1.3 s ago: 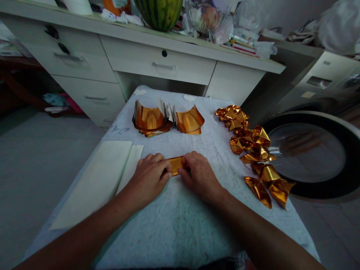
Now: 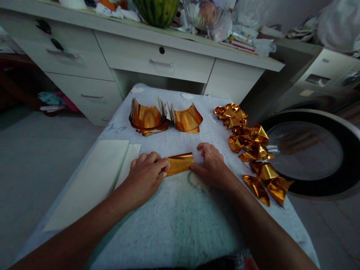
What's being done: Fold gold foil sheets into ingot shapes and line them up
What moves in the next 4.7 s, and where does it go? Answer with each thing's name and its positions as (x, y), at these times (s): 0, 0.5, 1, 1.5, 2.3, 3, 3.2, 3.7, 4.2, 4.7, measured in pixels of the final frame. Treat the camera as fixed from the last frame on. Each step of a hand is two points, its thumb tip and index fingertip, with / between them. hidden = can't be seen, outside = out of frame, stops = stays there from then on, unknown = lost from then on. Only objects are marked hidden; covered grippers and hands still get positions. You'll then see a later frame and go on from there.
left hand: (163, 172)/(166, 174) (164, 171)/(168, 174) (167, 181)/(176, 175) (155, 191)/(165, 181) (159, 188)/(170, 180) (171, 172)/(170, 176) (171, 172)/(171, 171) (170, 171)/(176, 155) (172, 165)/(173, 167) (174, 157)/(173, 151)
right hand: (193, 165)/(197, 150) (198, 163)/(192, 162) (185, 170)/(181, 172) (185, 169)/(181, 172) (184, 168)/(186, 160) (191, 165)/(189, 149) (191, 165)/(189, 153) (191, 165)/(190, 158) (193, 161)/(193, 156) (195, 157)/(195, 160)

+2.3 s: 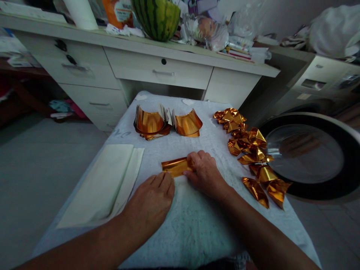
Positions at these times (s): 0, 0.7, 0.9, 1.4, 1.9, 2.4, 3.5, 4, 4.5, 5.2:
gold foil sheet with white backing: (178, 167) (181, 165) (181, 166) (180, 169) (180, 164) (181, 162) (183, 162) (174, 160) (178, 157) (182, 165)
left hand: (161, 190)/(172, 183) (173, 174)/(172, 178) (173, 174)/(173, 173) (171, 173)/(177, 158) (173, 167)/(174, 169) (175, 160)/(174, 154) (180, 169)/(186, 161) (180, 163)/(181, 157) (168, 153)/(171, 154) (172, 156)/(170, 154)
right hand: (185, 171)/(187, 163) (191, 168)/(190, 152) (192, 167)/(190, 156) (192, 168)/(191, 161) (193, 163)/(193, 159) (195, 160)/(195, 163) (192, 157)/(192, 158) (185, 175)/(176, 158) (193, 158)/(195, 147) (192, 159)/(196, 153)

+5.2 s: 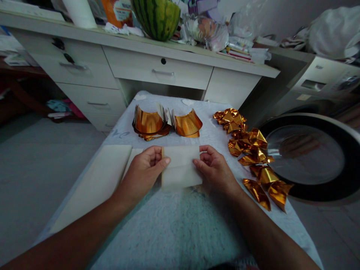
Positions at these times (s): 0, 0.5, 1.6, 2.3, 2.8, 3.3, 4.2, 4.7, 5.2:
gold foil sheet with white backing: (181, 167) (183, 171) (183, 175) (183, 174) (183, 173) (183, 173) (181, 168) stops
left hand: (171, 158)/(169, 155) (172, 168)/(172, 163) (174, 173)/(183, 173) (177, 179)/(182, 174) (177, 179)/(181, 175) (177, 178)/(182, 173) (173, 172)/(179, 158) (173, 171)/(173, 156) (172, 172)/(176, 158)
right hand: (192, 161)/(195, 154) (196, 165)/(196, 161) (191, 190)/(189, 178) (201, 187)/(189, 179) (198, 180)/(190, 178) (188, 183)/(191, 181) (187, 169)/(188, 171) stops

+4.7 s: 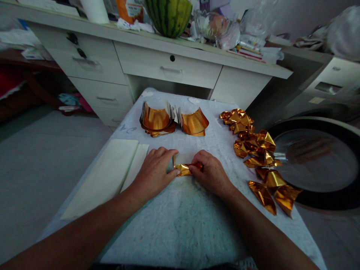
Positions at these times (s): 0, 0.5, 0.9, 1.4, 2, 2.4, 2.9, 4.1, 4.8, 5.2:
left hand: (177, 169)/(178, 153) (177, 169)/(181, 156) (176, 169)/(182, 154) (177, 167)/(183, 156) (175, 166)/(182, 158) (177, 166)/(183, 158) (176, 166)/(179, 164) (182, 172)/(183, 173) (187, 189)/(186, 173) (187, 189)/(188, 173)
right hand: (191, 167)/(192, 169) (192, 166)/(193, 169) (192, 167)/(193, 169) (192, 167)/(193, 169) (192, 165)/(193, 168) (191, 165)/(193, 168) (191, 164)/(193, 167) (192, 165)/(192, 164) (202, 162)/(200, 156) (202, 161)/(198, 157)

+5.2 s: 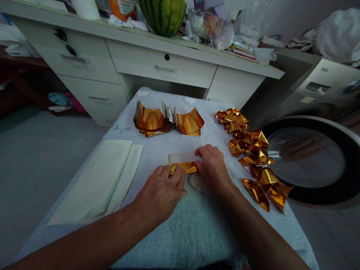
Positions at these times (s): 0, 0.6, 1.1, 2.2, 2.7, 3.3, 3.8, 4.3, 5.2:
left hand: (183, 189)/(183, 173) (182, 189)/(182, 173) (173, 192)/(174, 177) (173, 191)/(173, 177) (174, 189)/(172, 183) (177, 180)/(178, 175) (173, 165)/(179, 166) (173, 163)/(179, 160) (182, 174)/(182, 177)
right hand: (198, 161)/(194, 156) (188, 166)/(183, 168) (182, 169)/(183, 167) (197, 169)/(199, 146) (207, 169)/(202, 148) (193, 172)/(190, 169) (192, 170)/(189, 167) (200, 169)/(194, 167) (192, 173)/(191, 174)

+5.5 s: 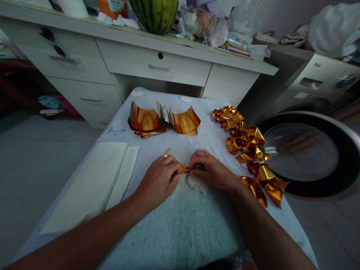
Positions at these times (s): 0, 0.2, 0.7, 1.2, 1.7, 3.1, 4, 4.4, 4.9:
left hand: (179, 174)/(180, 178) (179, 174)/(181, 177) (180, 172)/(181, 176) (180, 170)/(181, 176) (180, 170)/(179, 175) (179, 171)/(186, 169) stops
right hand: (192, 172)/(190, 173) (191, 172)/(190, 173) (189, 169)/(190, 171) (189, 169)/(191, 171) (189, 167)/(191, 170) (183, 168)/(191, 162) (193, 168)/(188, 151) (194, 168)/(192, 151) (191, 169)/(192, 150)

